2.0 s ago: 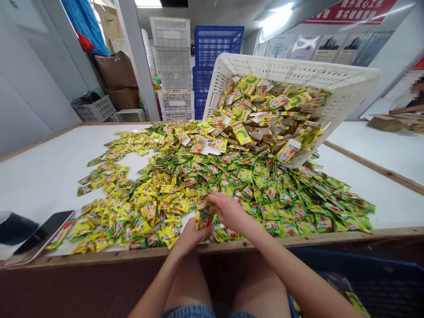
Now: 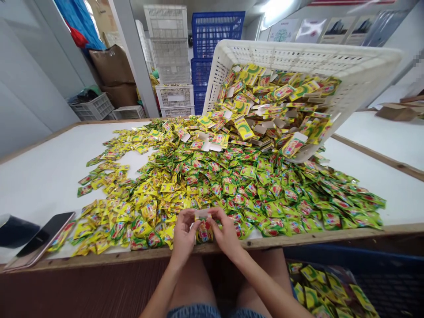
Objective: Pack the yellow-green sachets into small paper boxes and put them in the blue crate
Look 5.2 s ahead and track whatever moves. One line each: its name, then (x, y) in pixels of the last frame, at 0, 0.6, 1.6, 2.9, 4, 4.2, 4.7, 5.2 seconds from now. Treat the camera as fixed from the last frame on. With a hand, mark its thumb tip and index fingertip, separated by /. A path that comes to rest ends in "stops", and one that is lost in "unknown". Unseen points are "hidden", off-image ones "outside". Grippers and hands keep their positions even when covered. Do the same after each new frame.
small yellow-green paper box: (204, 229) (205, 229) (343, 269) hidden hidden hidden hidden hidden
small yellow-green paper box: (220, 140) (220, 140) (220, 140) (190, 226) (189, 223) (194, 219) (206, 222) (205, 222)
yellow-green sachets: hidden hidden hidden hidden (203, 210) (209, 200) (205, 211) (205, 208)
left hand: (199, 219)/(198, 210) (203, 216)/(204, 214) (202, 221)/(203, 217) (199, 224)/(197, 214) (196, 219)/(195, 211) (202, 217)/(203, 214) (218, 221)/(215, 221) (213, 217)/(213, 215)

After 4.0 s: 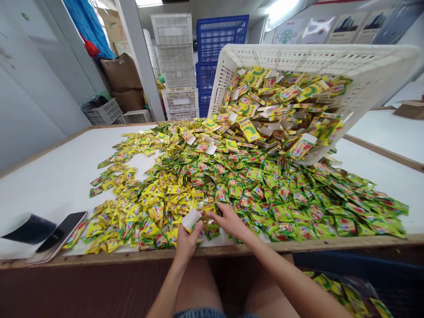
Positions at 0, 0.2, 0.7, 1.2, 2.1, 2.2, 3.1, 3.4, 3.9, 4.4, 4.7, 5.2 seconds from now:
small yellow-green paper box: (195, 225) (200, 221) (212, 224) (211, 225) (210, 225) (210, 224) (209, 231) stops
yellow-green sachets: (209, 213) (216, 203) (211, 214) (211, 211) hidden hidden hidden hidden hidden hidden hidden hidden
left hand: (202, 221)/(202, 213) (208, 219)/(209, 216) (224, 223)/(221, 224) (220, 220)/(220, 218) (220, 225)/(215, 214) (216, 224)/(207, 210) (207, 224)/(207, 220) (207, 221)/(205, 213) (210, 224)/(211, 221) (211, 222)/(212, 220) (207, 226)/(210, 224) (208, 229)/(208, 224)
right hand: (209, 212)/(208, 210) (214, 206)/(212, 200) (218, 217)/(214, 215) (211, 213)/(210, 206) (211, 220)/(212, 224) (209, 220)/(211, 224) (214, 221)/(211, 217) (217, 219)/(213, 214) (214, 223)/(211, 220) (215, 220)/(213, 220) (217, 225)/(213, 224) (216, 227)/(215, 224)

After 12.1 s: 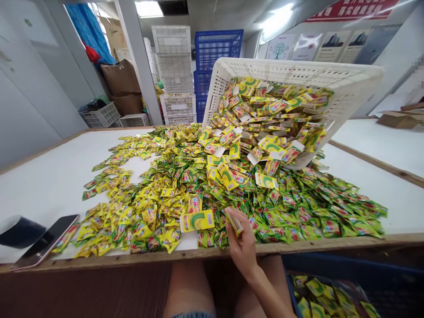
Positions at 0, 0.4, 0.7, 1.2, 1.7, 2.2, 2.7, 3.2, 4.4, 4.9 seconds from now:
small yellow-green paper box: (234, 223) (197, 243) (148, 261) (143, 265) (155, 251) (162, 251) (173, 248) (188, 237) (194, 234) (195, 230)
yellow-green sachets: hidden hidden hidden (178, 223) (191, 226) (201, 225) (192, 220) (192, 214) hidden hidden
right hand: (230, 226)/(229, 212) (209, 249)/(198, 226) (165, 246)/(162, 232) (179, 217)/(180, 222) (196, 224)/(197, 227) (200, 223)/(202, 229) (193, 224)/(193, 218) (200, 216)/(196, 211) (195, 224)/(196, 227) unknown

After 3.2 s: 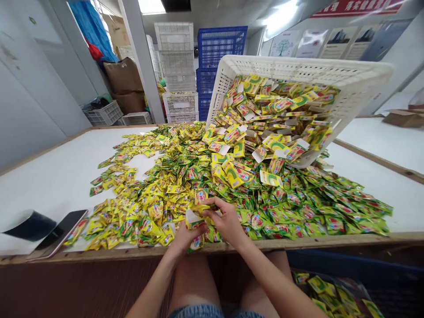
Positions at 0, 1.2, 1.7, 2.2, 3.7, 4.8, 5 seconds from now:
small yellow-green paper box: (195, 231) (201, 229) (202, 225) (202, 226) (209, 229) (279, 237) hidden
left hand: (208, 226)/(205, 217) (212, 226)/(210, 216) (212, 223)/(210, 220) (210, 226)/(207, 222) (205, 222)/(205, 215) (198, 226)/(198, 213) (206, 221)/(204, 204)
right hand: (208, 211)/(204, 206) (203, 219)/(203, 222) unknown

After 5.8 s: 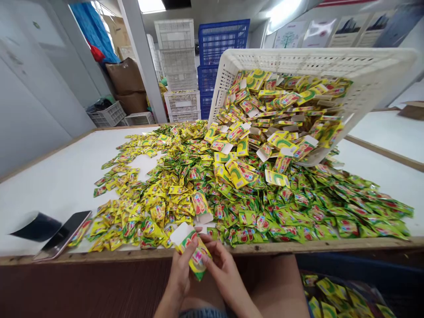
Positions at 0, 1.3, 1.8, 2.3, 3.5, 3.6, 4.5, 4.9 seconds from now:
small yellow-green paper box: (194, 253) (197, 254) (210, 249) (227, 252) (209, 249) (207, 245) (209, 233) (207, 234)
yellow-green sachets: hidden (252, 218) (257, 222) (245, 222) (209, 228) (211, 221) hidden hidden
left hand: (193, 236)/(194, 226) (205, 241)/(204, 231) (218, 237)/(218, 228) (236, 242)/(239, 231) (224, 245)/(220, 238) (222, 241)/(220, 234) (209, 232)/(198, 216) (205, 228)/(202, 217)
right hand: (207, 253)/(205, 250) (251, 220)/(253, 218) (258, 220)/(259, 223) (248, 229)/(247, 216) (214, 226)/(205, 220) (216, 225)/(209, 216) (219, 231)/(218, 223) (216, 226)/(213, 217)

